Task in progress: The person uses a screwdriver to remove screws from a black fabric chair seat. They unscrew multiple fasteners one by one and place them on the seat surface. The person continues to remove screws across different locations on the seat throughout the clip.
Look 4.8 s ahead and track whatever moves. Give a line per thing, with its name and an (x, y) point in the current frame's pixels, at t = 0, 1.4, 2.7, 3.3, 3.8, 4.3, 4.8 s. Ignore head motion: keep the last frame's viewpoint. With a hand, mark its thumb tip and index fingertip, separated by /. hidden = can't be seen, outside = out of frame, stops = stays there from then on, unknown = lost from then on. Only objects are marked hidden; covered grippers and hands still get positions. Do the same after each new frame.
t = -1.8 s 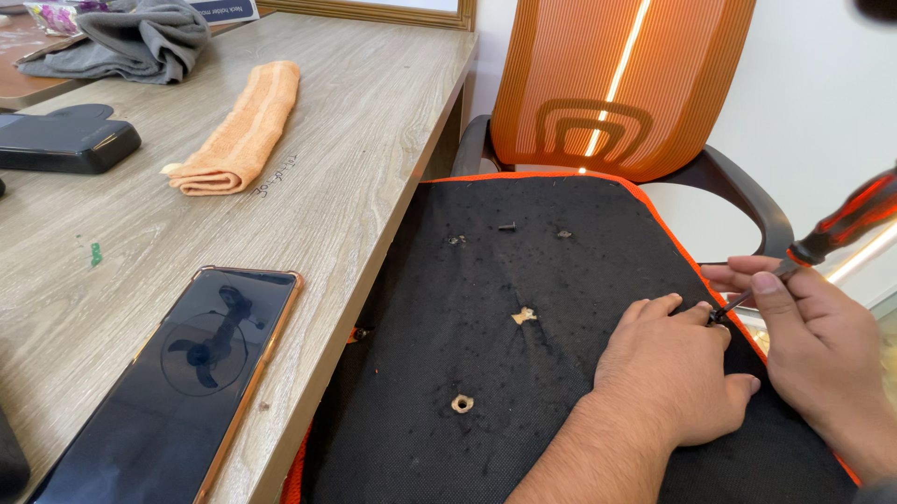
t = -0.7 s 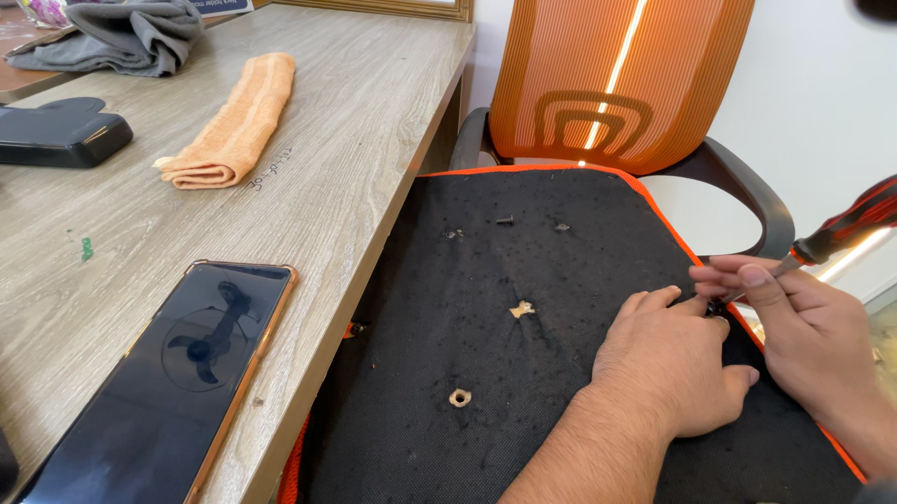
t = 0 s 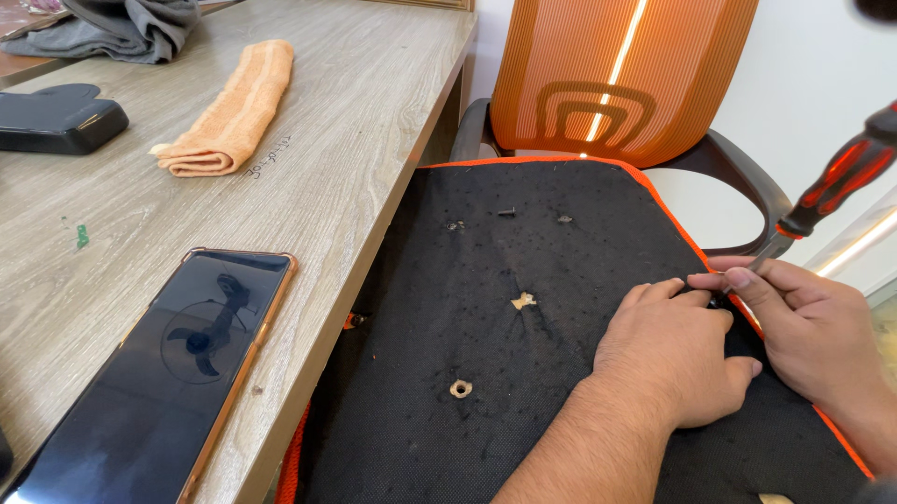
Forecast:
red and black screwdriver: (816, 204) (833, 254) (775, 198) (778, 189) (774, 191) (783, 192) (791, 193)
right hand: (737, 272)/(719, 273) (769, 255)/(734, 254) (847, 141)/(782, 168) (767, 173)/(761, 191) (750, 185)/(757, 188) (798, 190)/(754, 188) (757, 196)/(761, 187)

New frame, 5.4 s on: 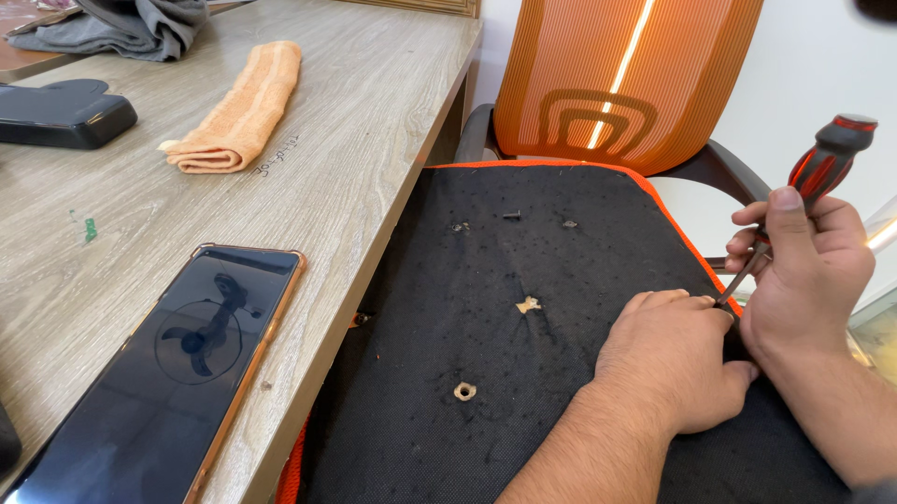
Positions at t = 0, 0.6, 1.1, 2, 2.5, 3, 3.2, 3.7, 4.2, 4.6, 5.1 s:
red and black screwdriver: (796, 199) (787, 202) (790, 203) (799, 202) (819, 206) (820, 223) (810, 209) (794, 200) (782, 198) (797, 205) (791, 200)
left hand: (752, 378)/(722, 344) (753, 376)/(724, 340) (747, 370)/(724, 325) (748, 371)/(723, 321) (753, 371)/(726, 322) (757, 373)/(728, 320) (755, 372)/(727, 323) (756, 374)/(722, 330) (757, 377)/(721, 326) (758, 378)/(720, 330) (758, 380)/(725, 334)
right hand: (786, 192)/(775, 204) (803, 203)/(770, 198) (814, 202)/(793, 200) (822, 194)/(784, 207) (823, 196)/(807, 199) (859, 206)/(803, 196) (822, 200)/(789, 210) (788, 195)/(798, 197) (777, 202)/(788, 203) (828, 201)/(774, 200) (794, 203)/(770, 208)

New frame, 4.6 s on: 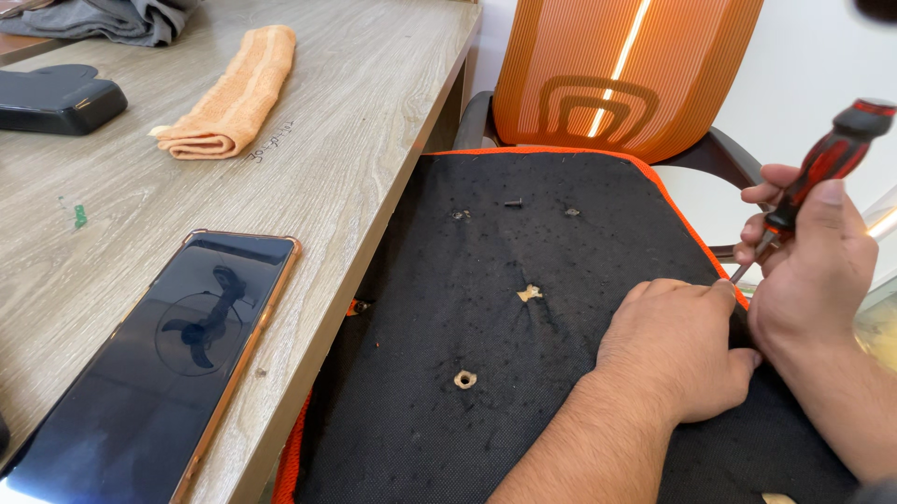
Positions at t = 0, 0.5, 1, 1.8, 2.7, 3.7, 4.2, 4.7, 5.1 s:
red and black screwdriver: (800, 192) (794, 186) (802, 191) (803, 197) (622, 189) (658, 215) (692, 220) (675, 219) (663, 224)
black fabric chair seat with orange trim: (558, 323) (558, 323) (558, 323) (551, 325) (558, 322) (575, 321) stops
left hand: (757, 366)/(720, 318) (757, 368)/(725, 323) (753, 365)/(728, 337) (643, 330)/(597, 263) (536, 288)/(513, 250) (563, 300)/(556, 292) (576, 305)/(568, 293) (581, 303)/(569, 296) (597, 282)/(588, 271)
right hand: (833, 187)/(777, 186) (797, 189)/(773, 195) (788, 197)/(798, 188) (776, 191)/(763, 192) (634, 159)/(609, 173) (660, 194)/(637, 201) (696, 199)/(674, 196) (647, 230)/(637, 208) (629, 237)/(622, 214)

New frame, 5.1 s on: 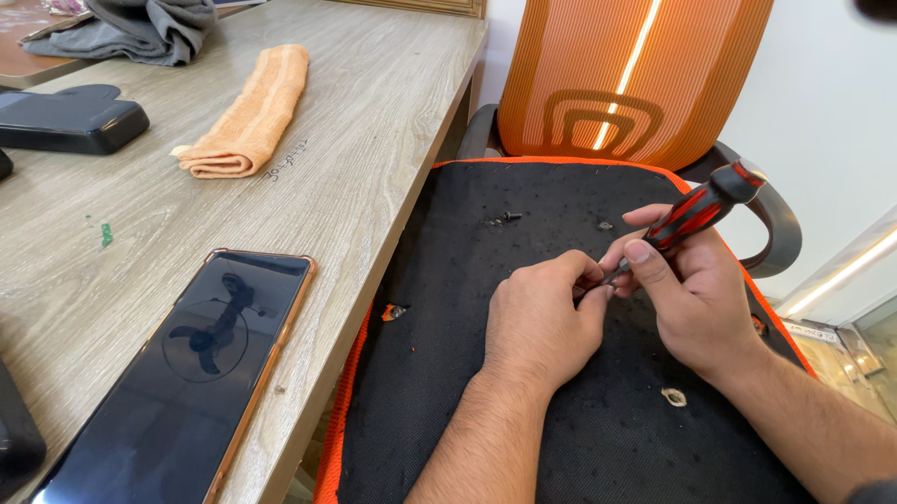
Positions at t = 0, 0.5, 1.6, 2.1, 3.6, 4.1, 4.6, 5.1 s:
red and black screwdriver: (673, 232) (667, 227) (670, 230) (679, 234) (661, 233) (649, 230) (656, 235) (648, 239)
left hand: (607, 290)/(598, 279) (598, 297)/(589, 280) (594, 302)/(589, 288) (597, 300)/(589, 286) (611, 289)/(607, 280) stops
right hand: (639, 245)/(631, 221) (665, 225)/(618, 213) (627, 244)/(598, 243) (680, 221)/(648, 188) (645, 243)/(623, 218) (622, 254)/(617, 239) (637, 256)/(622, 235) (618, 266)/(616, 249)

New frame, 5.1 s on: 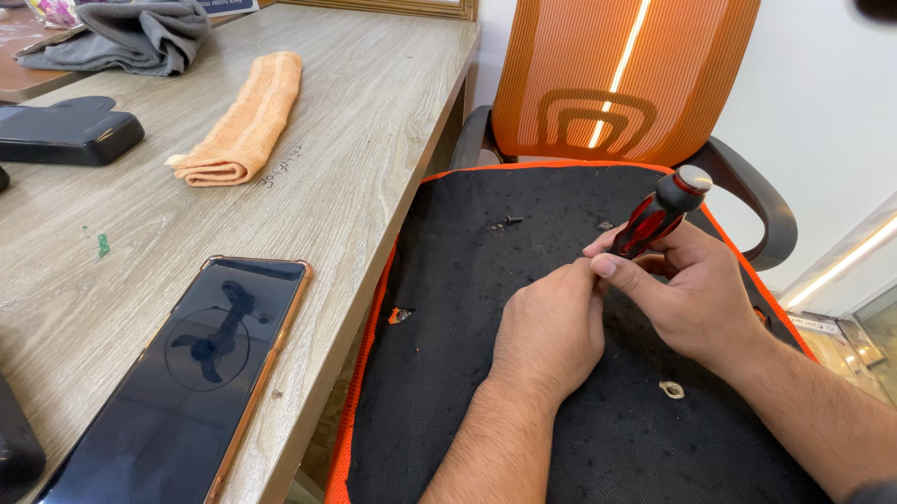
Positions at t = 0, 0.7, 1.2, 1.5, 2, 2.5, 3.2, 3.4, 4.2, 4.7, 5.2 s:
red and black screwdriver: (635, 238) (628, 239) (626, 240) (628, 234) (635, 233) (623, 226) (624, 224) (629, 226) (622, 220) (614, 223) (605, 229)
left hand: (599, 285)/(594, 289) (601, 284)/(594, 288) (601, 283)/(591, 286) (603, 283)/(592, 282) (601, 278)/(593, 283) (596, 278)/(589, 275) (591, 286)/(589, 285) (593, 287)/(588, 282) (585, 290)/(584, 262) (589, 287)/(581, 249) (590, 281)/(581, 263)
right hand: (606, 265)/(604, 249) (603, 270)/(596, 245) (606, 271)/(595, 244) (603, 265)/(593, 241) (602, 267)/(590, 240) (604, 262)/(593, 234) (606, 256)/(600, 232) (602, 259)/(600, 240) (610, 251)/(595, 233) (611, 251)/(595, 232) (653, 246)/(643, 175)

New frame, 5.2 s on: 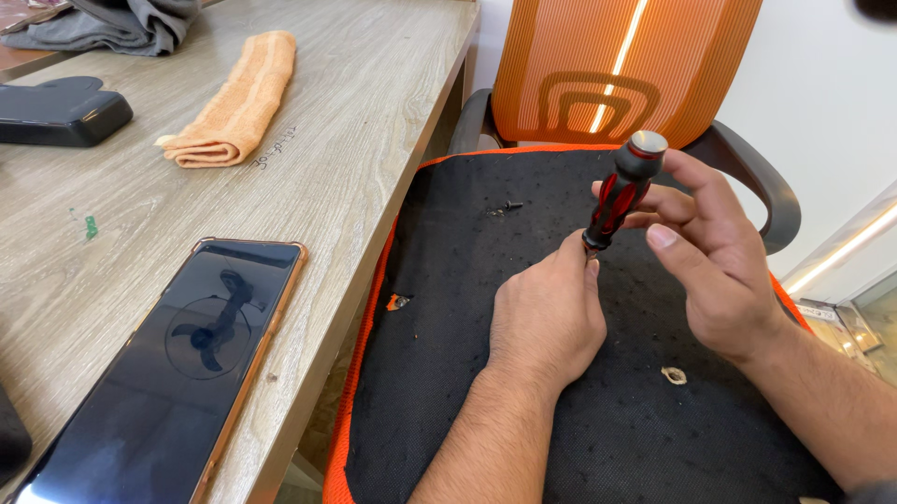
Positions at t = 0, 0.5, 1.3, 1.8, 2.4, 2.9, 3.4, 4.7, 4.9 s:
red and black screwdriver: (610, 214) (631, 212) (643, 221) (631, 220) (638, 226) (641, 222) (641, 221) (631, 219) (641, 217)
left hand: (593, 267)/(584, 250) (608, 261)/(601, 244) (629, 266)/(606, 234) (619, 262)/(601, 223) (623, 266)/(598, 241) (623, 263)/(606, 236) (619, 267)/(601, 242) stops
right hand: (659, 231)/(650, 158) (633, 239)/(653, 169) (622, 243)/(643, 184) (624, 242)/(620, 209) (617, 252)/(615, 216) (623, 244)/(611, 213) (622, 244)/(618, 210) (626, 244)/(616, 207) (629, 240)/(623, 205)

